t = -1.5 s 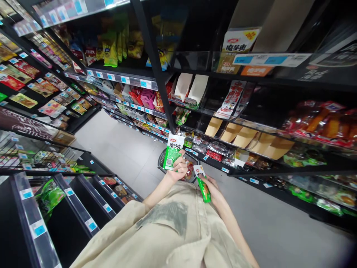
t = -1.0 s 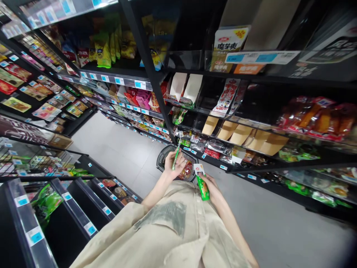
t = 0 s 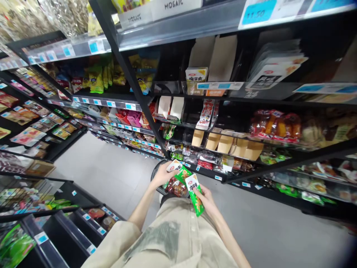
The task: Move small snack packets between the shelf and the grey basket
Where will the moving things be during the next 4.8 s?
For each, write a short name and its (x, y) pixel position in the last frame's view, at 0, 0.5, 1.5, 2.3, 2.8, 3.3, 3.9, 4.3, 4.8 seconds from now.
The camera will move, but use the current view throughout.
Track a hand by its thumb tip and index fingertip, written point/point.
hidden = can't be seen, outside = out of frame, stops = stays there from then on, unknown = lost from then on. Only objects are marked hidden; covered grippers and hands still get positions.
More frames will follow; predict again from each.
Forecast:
green and white snack packet: (179, 171) (169, 124) (175, 117) hidden hidden hidden hidden hidden hidden
green and white snack packet: (195, 194) (197, 194) (199, 194) (203, 183) (196, 180) (198, 179) (198, 178) (199, 178) (203, 175)
left hand: (179, 171)/(177, 169) (160, 126)/(166, 124) (177, 114)/(175, 117) (196, 173)/(194, 177) (195, 185)/(194, 183) (192, 180)/(192, 184) (193, 179)/(191, 181) (193, 179)/(192, 181) (195, 187)/(201, 180)
right hand: (192, 188)/(190, 185) (194, 187)/(191, 184) (198, 186)/(194, 183) (204, 182)/(202, 179) (199, 183)/(198, 181) (201, 183)/(199, 183) (201, 182)/(200, 183) (202, 181)/(200, 181) (205, 180)/(203, 180)

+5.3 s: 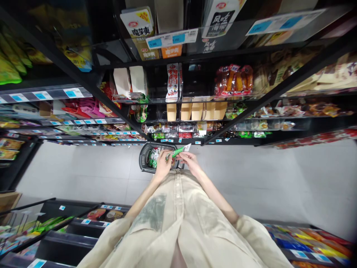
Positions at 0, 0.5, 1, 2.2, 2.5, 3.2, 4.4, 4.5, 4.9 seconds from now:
green and white snack packet: (180, 151) (176, 147) (177, 148) (177, 149) (177, 149) (174, 162) (171, 160) (170, 162) (157, 141)
left hand: (171, 155)/(173, 153) (172, 155)/(169, 158) (173, 156)/(170, 158) (174, 157)/(171, 159) (173, 157)/(170, 159) (177, 161)/(176, 162) (167, 153)/(166, 151) (166, 155)/(167, 152) (149, 132)/(154, 132)
right hand: (180, 154)/(178, 155) (179, 155)/(180, 155) (179, 155)/(180, 155) (179, 156)/(182, 158) (179, 156)/(181, 158) (178, 156)/(177, 155) (174, 159)/(177, 162) (173, 160)/(175, 163) (175, 159)/(173, 159)

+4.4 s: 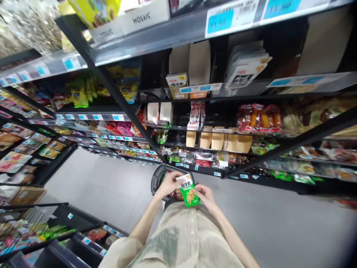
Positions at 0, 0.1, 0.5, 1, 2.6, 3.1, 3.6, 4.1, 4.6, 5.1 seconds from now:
green and white snack packet: (188, 190) (187, 191) (178, 166) (158, 115) hidden hidden hidden hidden hidden hidden
left hand: (185, 180)/(184, 179) (184, 182)/(185, 180) (171, 156)/(176, 157) (149, 114)/(155, 111) (160, 173)/(163, 172) (169, 213)/(167, 211) (173, 222)/(171, 222) (177, 239)/(170, 234) (171, 239)/(162, 227) (167, 222)/(159, 215)
right hand: (192, 189)/(194, 194) (191, 191)/(192, 194) (193, 190)/(191, 189) (197, 188)/(195, 186) (194, 190)/(192, 189) (183, 194)/(184, 195) (173, 200)/(176, 200) (176, 201)/(177, 196) (179, 199)/(181, 197) (180, 197)/(181, 196)

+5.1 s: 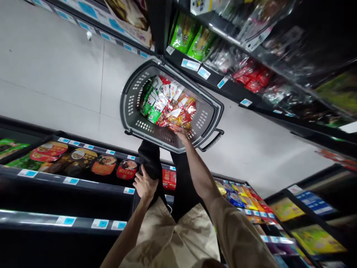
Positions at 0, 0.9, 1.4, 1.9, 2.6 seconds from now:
red and yellow clear snack packet: (176, 124) (181, 147) hidden hidden hidden
left hand: (155, 177)/(141, 166) (155, 181)/(147, 171) unknown
right hand: (173, 131)/(175, 127) (180, 151)/(182, 151) unknown

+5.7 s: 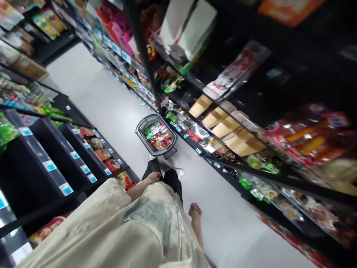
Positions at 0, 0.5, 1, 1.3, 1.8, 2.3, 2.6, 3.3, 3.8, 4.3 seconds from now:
red and yellow clear snack packet: hidden hidden hidden hidden (160, 144) (160, 144) (158, 149) (161, 145) (151, 148) (179, 150)

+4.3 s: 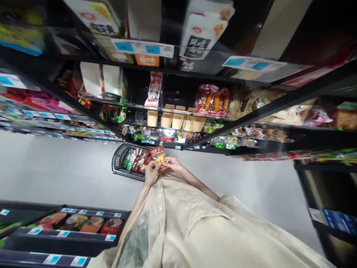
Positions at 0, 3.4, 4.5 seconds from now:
right hand: (162, 163)/(161, 162) (146, 165)/(145, 165) (146, 163)/(146, 163)

